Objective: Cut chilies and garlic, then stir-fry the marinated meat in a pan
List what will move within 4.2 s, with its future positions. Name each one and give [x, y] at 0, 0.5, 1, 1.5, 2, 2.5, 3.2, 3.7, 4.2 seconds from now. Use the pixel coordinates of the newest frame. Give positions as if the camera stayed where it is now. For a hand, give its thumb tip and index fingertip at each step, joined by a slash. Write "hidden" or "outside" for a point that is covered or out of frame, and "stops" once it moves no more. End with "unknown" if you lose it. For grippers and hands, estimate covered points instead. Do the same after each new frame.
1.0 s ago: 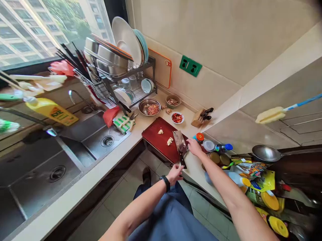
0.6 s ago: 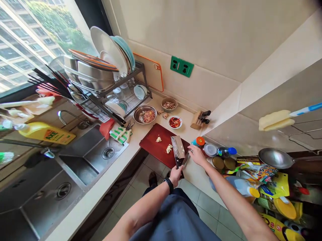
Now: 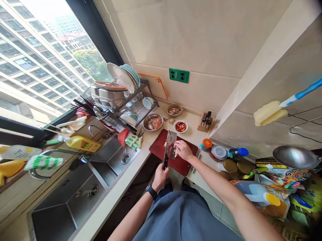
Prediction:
steel cleaver with black handle: [169, 145] [169, 147] [168, 146] [168, 146] [189, 150] [192, 154] [193, 156] [196, 162] [196, 162]
steel bowl of marinated meat: [153, 123] [153, 123] [153, 123] [153, 123] [153, 123] [153, 123] [153, 123] [153, 124] [168, 148]
left hand: [170, 167]/[167, 168] [170, 167]/[168, 168] [169, 166]/[167, 167] [168, 166]/[166, 167] [188, 176]/[188, 174] [174, 156]/[175, 151] [152, 133]/[153, 134] [153, 130]/[152, 128] [158, 153]/[161, 150]
right hand: [177, 146]/[173, 146] [177, 151]/[174, 152] [175, 154]/[174, 157] [176, 154]/[176, 157] [184, 165]/[183, 168] [192, 170]/[193, 171] [190, 169]/[193, 166] unknown

